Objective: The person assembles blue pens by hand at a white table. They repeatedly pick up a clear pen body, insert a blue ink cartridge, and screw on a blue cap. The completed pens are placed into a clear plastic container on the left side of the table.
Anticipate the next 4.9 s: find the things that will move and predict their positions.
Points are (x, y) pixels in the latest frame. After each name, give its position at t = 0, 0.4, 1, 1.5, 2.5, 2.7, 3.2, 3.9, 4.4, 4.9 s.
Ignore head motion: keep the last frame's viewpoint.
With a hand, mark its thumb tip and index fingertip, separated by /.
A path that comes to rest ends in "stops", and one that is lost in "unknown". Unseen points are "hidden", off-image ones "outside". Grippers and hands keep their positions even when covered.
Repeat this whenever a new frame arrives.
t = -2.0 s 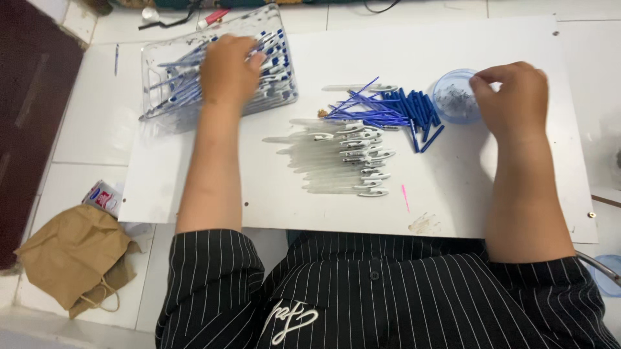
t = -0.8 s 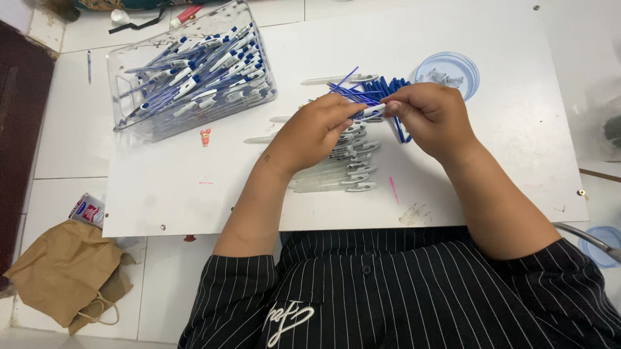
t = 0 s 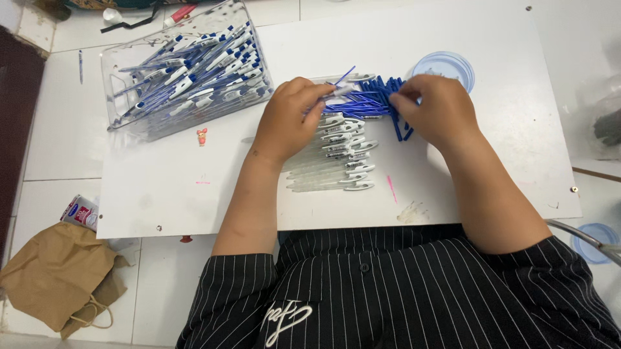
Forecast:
clear pen with white clip: (320, 96) (355, 96) (307, 96) (315, 106) (322, 115) (316, 119) hidden hidden hidden hidden
clear pen with white clip: hidden hidden hidden hidden hidden hidden (212, 47) (247, 35) (348, 109) (348, 113)
left hand: (320, 104)/(334, 87) (345, 94)/(368, 96) (304, 103)/(319, 93) (315, 110)/(326, 100) (338, 127)/(345, 102) (327, 133)/(333, 119) (211, 50)/(215, 52) (244, 36)/(252, 30) (347, 110)/(359, 101) (350, 116)/(358, 106)
right hand: (395, 96)/(397, 100) (399, 74)/(374, 103) (397, 92)/(397, 83) (373, 97)/(369, 90) (381, 91)/(377, 87) (440, 68)/(435, 62) (448, 68)/(443, 62) (419, 69)/(412, 65) (391, 93)/(385, 90) (390, 89)/(386, 105)

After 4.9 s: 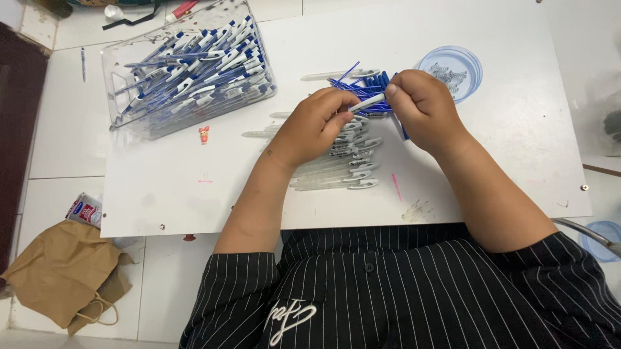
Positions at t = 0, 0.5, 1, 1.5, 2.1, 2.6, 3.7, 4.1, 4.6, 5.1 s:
clear pen with white clip: (350, 109) (339, 102) (345, 109) (339, 105) (345, 110) (339, 106) (320, 104) (329, 107) (317, 102) (323, 107)
left hand: (352, 112)/(360, 102) (339, 108)/(351, 98) (346, 114)/(356, 104) (341, 109)/(353, 95) (345, 114)/(357, 101) (341, 110)/(351, 101) (323, 108)/(333, 102) (334, 118)/(362, 97) (322, 108)/(346, 96) (331, 116)/(358, 102)
right hand: (393, 84)/(389, 100) (396, 84)/(391, 75) (393, 86)/(416, 108) (388, 85)/(384, 81) (391, 82)/(390, 102) (390, 87)/(388, 92) (405, 78)/(399, 81) (395, 81)/(394, 92) (412, 96)/(408, 93) (399, 89)/(398, 95)

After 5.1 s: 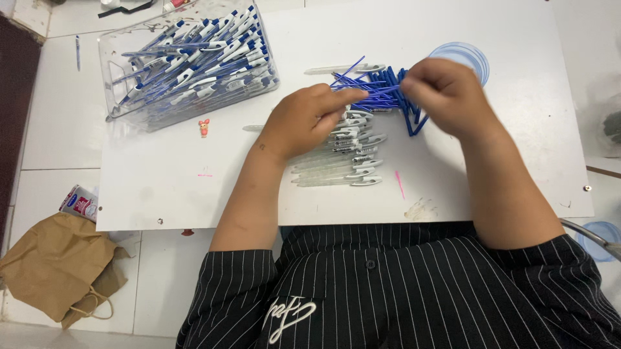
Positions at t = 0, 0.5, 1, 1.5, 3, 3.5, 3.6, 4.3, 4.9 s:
clear pen with white clip: (330, 101) (330, 102) (362, 94) (354, 96) hidden hidden hidden hidden hidden
clear pen with white clip: hidden hidden hidden hidden (321, 58) (357, 101) (355, 104) (328, 91) (347, 96)
dark blue pen cap tube: hidden hidden hidden hidden (354, 46) (395, 97) (392, 99) (413, 99) hidden
left hand: (338, 110)/(365, 97) (345, 108)/(346, 82) (367, 88)/(368, 113) (362, 94)/(349, 101) (312, 66)/(323, 48) (355, 110)/(366, 97) (353, 110)/(364, 99) (327, 94)/(341, 79) (336, 100)/(359, 92)
right hand: (407, 84)/(406, 90) (388, 83)/(389, 88) (411, 61)/(384, 111) (420, 58)/(407, 95) (413, 71)/(414, 63) (397, 91)/(393, 101) (395, 87)/(393, 104) (421, 98)/(425, 103) (396, 100)/(394, 91)

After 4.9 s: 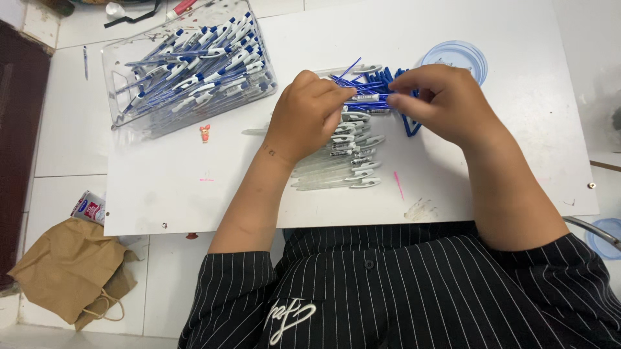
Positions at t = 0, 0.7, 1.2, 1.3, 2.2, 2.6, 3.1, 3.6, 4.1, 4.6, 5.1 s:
clear pen with white clip: (343, 98) (351, 91) (304, 81) (304, 80) (310, 96) (339, 116) (325, 115) hidden hidden hidden hidden
clear pen with white clip: hidden hidden hidden hidden hidden hidden hidden hidden (210, 23) (360, 96) (358, 103)
thin blue ink cartridge: (384, 95) (374, 87) (367, 82) (374, 79) hidden hidden hidden hidden hidden hidden hidden
dark blue pen cap tube: hidden hidden hidden hidden hidden hidden hidden hidden outside (399, 76) (398, 91)
left hand: (333, 102)/(355, 93) (328, 86)/(363, 86) (303, 81)/(322, 74) (300, 83)/(317, 74) (312, 102)/(328, 83) (341, 121)/(365, 104) (341, 123)/(342, 94) (234, 41)/(236, 48) (219, 29)/(214, 24) (356, 108)/(368, 95) (352, 112)/(367, 102)
right hand: (393, 100)/(391, 91) (380, 97)/(371, 103) (409, 83)/(398, 82) (413, 80)/(404, 80) (389, 89)/(384, 78) (367, 109)/(366, 105) (457, 60)/(455, 54) (467, 61)/(466, 58) (462, 42)/(462, 29) (402, 78)/(396, 73) (400, 89)/(401, 97)

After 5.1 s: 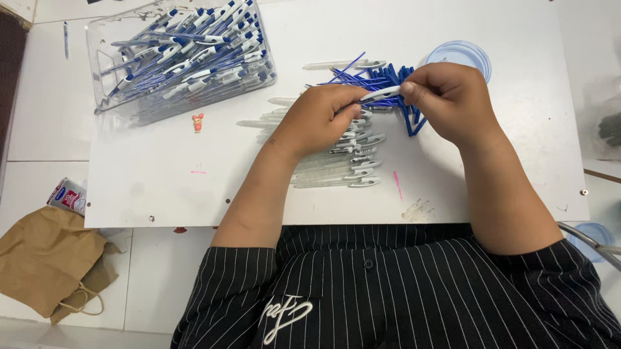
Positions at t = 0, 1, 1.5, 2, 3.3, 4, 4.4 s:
clear pen with white clip: (362, 98) (353, 98) (352, 105) (334, 90) (327, 84) (340, 89) (365, 98)
dark blue pen cap tube: (404, 88) (399, 85) (404, 95) (428, 67) (425, 62) hidden hidden
left hand: (357, 107)/(372, 98) (346, 107)/(362, 96) (345, 109)/(367, 98) (333, 97)/(345, 85) (343, 85)/(345, 85) (339, 91)/(354, 72) (349, 73)/(359, 87)
right hand: (405, 86)/(406, 95) (408, 87)/(405, 80) (431, 86)/(416, 87) (448, 67)/(448, 62) (449, 44)/(451, 55) (410, 69)/(398, 85) (413, 63)/(384, 96)

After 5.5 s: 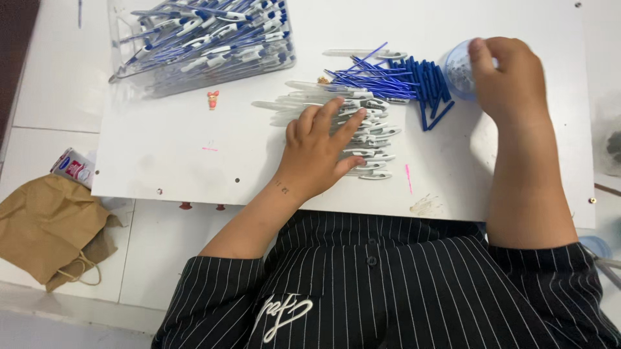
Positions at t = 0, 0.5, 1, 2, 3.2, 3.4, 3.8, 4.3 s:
clear pen with white clip: hidden hidden hidden (365, 114) (367, 111) (364, 110) (341, 92) (362, 103)
dark blue pen cap tube: hidden hidden hidden (408, 112) (404, 106) (408, 106) (440, 77) hidden
left hand: (362, 161)/(361, 113) (259, 34)/(254, 7) (220, 4)/(216, 14) (356, 118)/(371, 106) (353, 112)/(368, 105) (352, 111)/(366, 104) (331, 100)/(346, 87) (350, 93)/(372, 101)
right hand: (479, 41)/(476, 69) (501, 37)/(481, 51) (473, 58)/(470, 58) (417, 104)/(412, 123) (411, 103)/(409, 99) (419, 94)/(416, 112) (464, 81)/(463, 81) (433, 90)/(416, 102)

